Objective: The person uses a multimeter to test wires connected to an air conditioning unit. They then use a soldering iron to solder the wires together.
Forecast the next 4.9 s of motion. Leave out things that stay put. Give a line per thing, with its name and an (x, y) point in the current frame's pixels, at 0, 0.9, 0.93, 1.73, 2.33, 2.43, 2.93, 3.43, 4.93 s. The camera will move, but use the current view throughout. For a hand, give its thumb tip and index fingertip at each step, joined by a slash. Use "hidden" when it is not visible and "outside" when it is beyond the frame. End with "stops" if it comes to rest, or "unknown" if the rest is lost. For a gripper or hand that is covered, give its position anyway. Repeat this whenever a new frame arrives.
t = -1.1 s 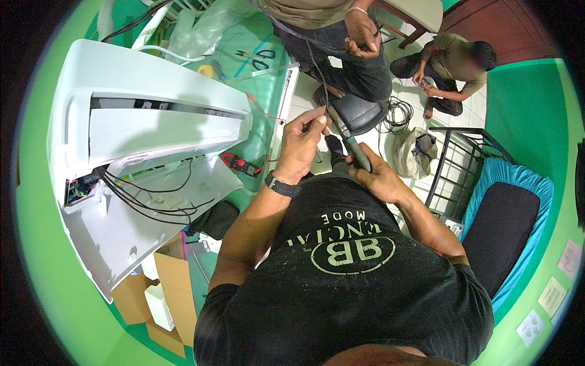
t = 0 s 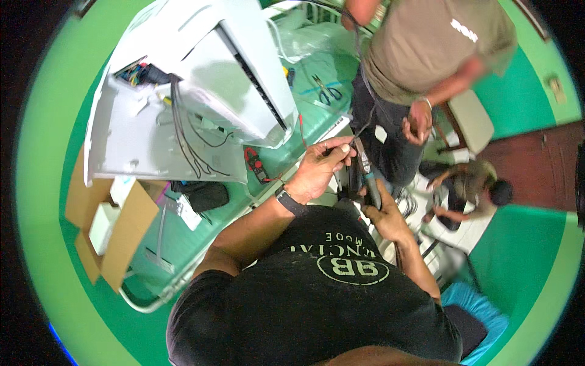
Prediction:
grey-handled pliers: (367, 174) (391, 152) (391, 152) (389, 156) (383, 155) (383, 155) (381, 149) (371, 146) (305, 115)
black multimeter probe: hidden hidden hidden hidden (348, 163) (347, 162) (349, 160) (344, 157) (246, 245)
long black cable: (364, 78) (391, 62) (391, 61) (382, 63) (377, 60) (378, 60) (376, 59) (370, 58) hidden
left hand: (347, 148)/(353, 140) (352, 132)/(358, 130) (352, 133)/(358, 130) (345, 141)/(349, 129) (339, 138)/(341, 122) (339, 136)/(342, 121) (341, 132)/(345, 119) (329, 129)/(334, 118) (220, 226)/(229, 216)
right hand: (365, 210)/(363, 190) (392, 179)/(385, 167) (391, 179)/(385, 167) (391, 185)/(383, 171) (384, 184)/(376, 168) (384, 184)/(376, 167) (382, 179)/(376, 166) (377, 174)/(369, 161) (312, 125)/(308, 108)

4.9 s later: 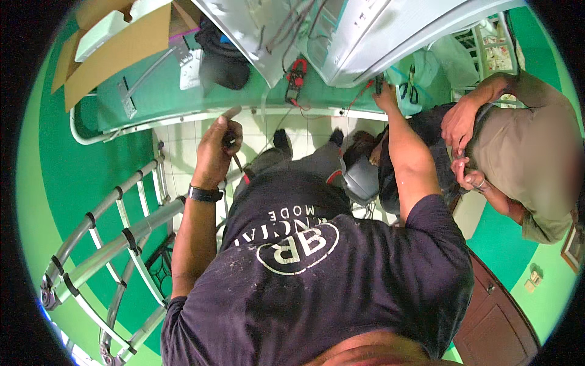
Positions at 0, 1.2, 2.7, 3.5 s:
red multimeter probe: (365, 89) (360, 94) (376, 103) (363, 84)
black multimeter probe: (234, 156) (267, 108) hidden hidden
bundle of black air conditioner wires: (288, 27) (296, 10) outside (318, 0)
left hand: (224, 116)/(239, 111) (270, 74)/(267, 74) (327, 57)/(319, 44) (276, 61)/(269, 32)
right hand: (371, 95)/(381, 80) (351, 98)/(354, 98) (364, 110)/(361, 108) (346, 92)/(339, 87)

